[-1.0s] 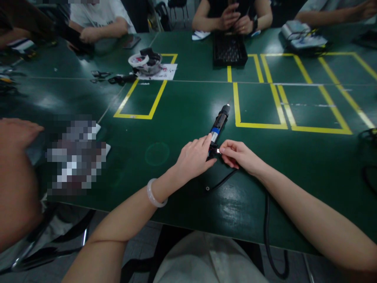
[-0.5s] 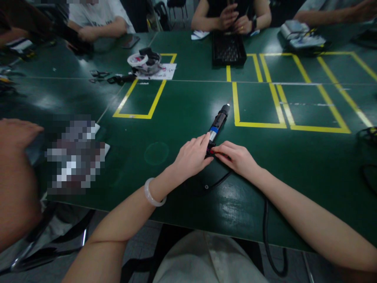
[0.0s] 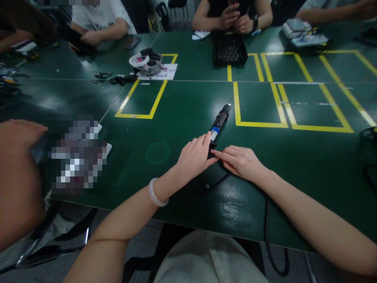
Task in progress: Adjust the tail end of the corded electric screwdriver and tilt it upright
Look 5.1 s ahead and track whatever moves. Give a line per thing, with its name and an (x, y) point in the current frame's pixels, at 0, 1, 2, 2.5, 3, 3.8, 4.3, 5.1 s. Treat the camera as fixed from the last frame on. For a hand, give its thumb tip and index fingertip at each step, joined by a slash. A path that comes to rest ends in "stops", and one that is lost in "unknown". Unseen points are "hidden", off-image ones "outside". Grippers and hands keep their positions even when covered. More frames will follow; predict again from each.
black and blue corded electric screwdriver: (216, 130) (194, 121) (131, 103) (155, 112) (212, 124) (220, 129) stops
left hand: (217, 157)/(210, 134) (189, 141)/(189, 122) (142, 115)/(127, 105) (158, 124)/(152, 115) (210, 143)/(209, 128) (216, 154)/(215, 132) stops
right hand: (222, 159)/(212, 153) (232, 141)/(226, 141) (230, 144)/(224, 145) (229, 143)/(224, 144) (223, 148)/(215, 145) (219, 147)/(223, 149) (220, 153)/(216, 151) (226, 152)/(216, 151)

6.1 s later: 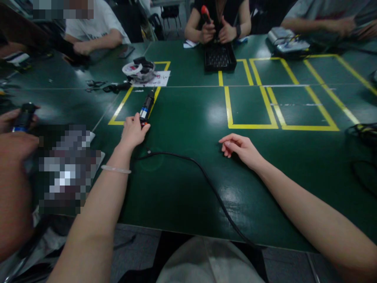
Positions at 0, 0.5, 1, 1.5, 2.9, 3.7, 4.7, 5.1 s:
black and blue corded electric screwdriver: (145, 111) (132, 107) (134, 109) (170, 123) (212, 132) (212, 132) (153, 118) (133, 111)
left hand: (150, 125)/(140, 115) (140, 118)/(128, 113) (137, 120)/(130, 116) (170, 138)/(164, 128) (210, 159)/(206, 137) (210, 154)/(205, 135) (153, 135)/(145, 123) (136, 126)/(125, 117)
right hand: (223, 142)/(220, 144) (222, 144)/(219, 145) (221, 144)/(218, 146) (220, 144)/(217, 145) (213, 155)/(211, 155) (221, 153)/(211, 152) (223, 143)/(219, 146) (223, 144)/(219, 146)

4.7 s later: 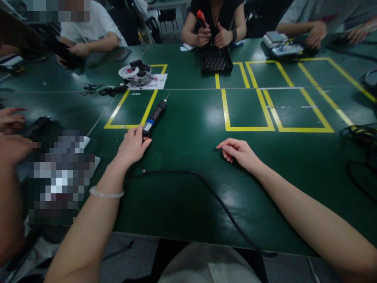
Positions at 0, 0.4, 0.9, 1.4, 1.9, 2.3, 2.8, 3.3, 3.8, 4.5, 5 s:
black and blue corded electric screwdriver: (150, 122) (130, 115) (128, 114) (156, 124) (206, 135) (212, 137) (212, 137) (212, 137) (211, 137) (151, 122) (121, 114)
left hand: (150, 139)/(142, 127) (133, 129)/(121, 120) (131, 127)/(122, 121) (158, 138)/(151, 132) (203, 154)/(200, 141) (210, 162)/(205, 142) (208, 162)/(205, 141) (208, 163)/(205, 141) (206, 159)/(204, 140) (152, 139)/(143, 127) (128, 127)/(115, 122)
right hand: (221, 146)/(217, 149) (221, 147)/(217, 149) (220, 147)/(217, 150) (219, 146)/(216, 149) (212, 156)/(204, 150) (208, 154)/(214, 159) (208, 157)/(211, 157) (211, 165)/(205, 161) (221, 149)/(216, 148) stops

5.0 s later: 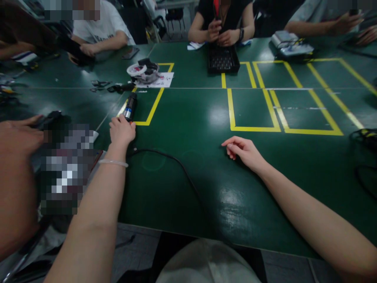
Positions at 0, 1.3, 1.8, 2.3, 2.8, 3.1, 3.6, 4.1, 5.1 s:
black and blue corded electric screwdriver: (128, 111) (186, 128) (219, 137) (219, 137) (219, 137) (219, 137) (219, 138) (204, 132) (134, 109)
left hand: (134, 124)/(122, 118) (184, 144)/(180, 132) (214, 157)/(211, 139) (214, 161)/(211, 140) (213, 161)/(211, 140) (210, 162)/(212, 140) (212, 160)/(209, 140) (198, 152)/(195, 132) (138, 122)/(127, 115)
right hand: (226, 145)/(222, 147) (221, 146)/(220, 148) (214, 156)/(214, 156) (215, 152)/(220, 156) (215, 161)/(214, 161) (214, 165)/(213, 164) (216, 163)/(211, 160) (228, 142)/(225, 146) (226, 144)/(223, 149)

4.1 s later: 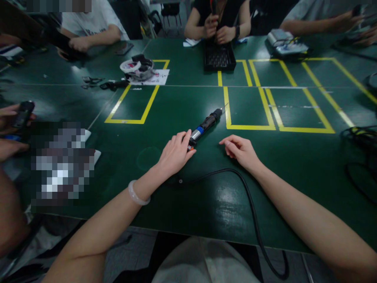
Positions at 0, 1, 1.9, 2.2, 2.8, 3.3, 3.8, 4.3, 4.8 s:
black and blue corded electric screwdriver: (200, 130) (128, 107) (139, 114) (164, 121) (203, 132) (205, 134) stops
left hand: (194, 150)/(191, 131) (132, 121)/(121, 113) (141, 126)/(135, 124) (166, 136)/(160, 129) (199, 151)/(197, 137) (201, 155)/(199, 139) (206, 161)/(200, 139) (206, 162)/(200, 139) (208, 164)/(200, 139)
right hand: (224, 141)/(220, 145) (221, 143)/(219, 147) (219, 143)/(217, 148) (219, 143)/(217, 148) (208, 161)/(199, 153) (205, 159)/(200, 156) (206, 151)/(210, 156) (205, 160)/(206, 159) (208, 165)/(202, 161)

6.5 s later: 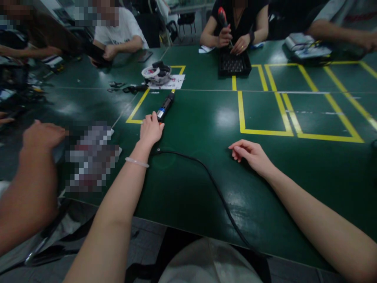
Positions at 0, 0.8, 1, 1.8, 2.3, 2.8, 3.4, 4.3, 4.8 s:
black and blue corded electric screwdriver: (163, 110) (149, 107) (150, 108) (203, 130) (226, 138) (225, 137) (225, 137) (226, 138) (209, 131)
left hand: (163, 124)/(155, 113) (154, 121)/(143, 112) (151, 119)/(146, 116) (202, 147)/(196, 134) (218, 157)/(217, 141) (219, 163)/(216, 140) (219, 164)/(217, 141) (219, 159)/(218, 140) (201, 149)/(201, 131)
right hand: (232, 147)/(229, 150) (231, 148)/(228, 151) (230, 149)/(228, 152) (226, 154)/(224, 153) (221, 158)/(218, 156) (223, 152)/(227, 158) (222, 165)/(217, 163) (225, 162)/(218, 158) (236, 145)/(233, 150)

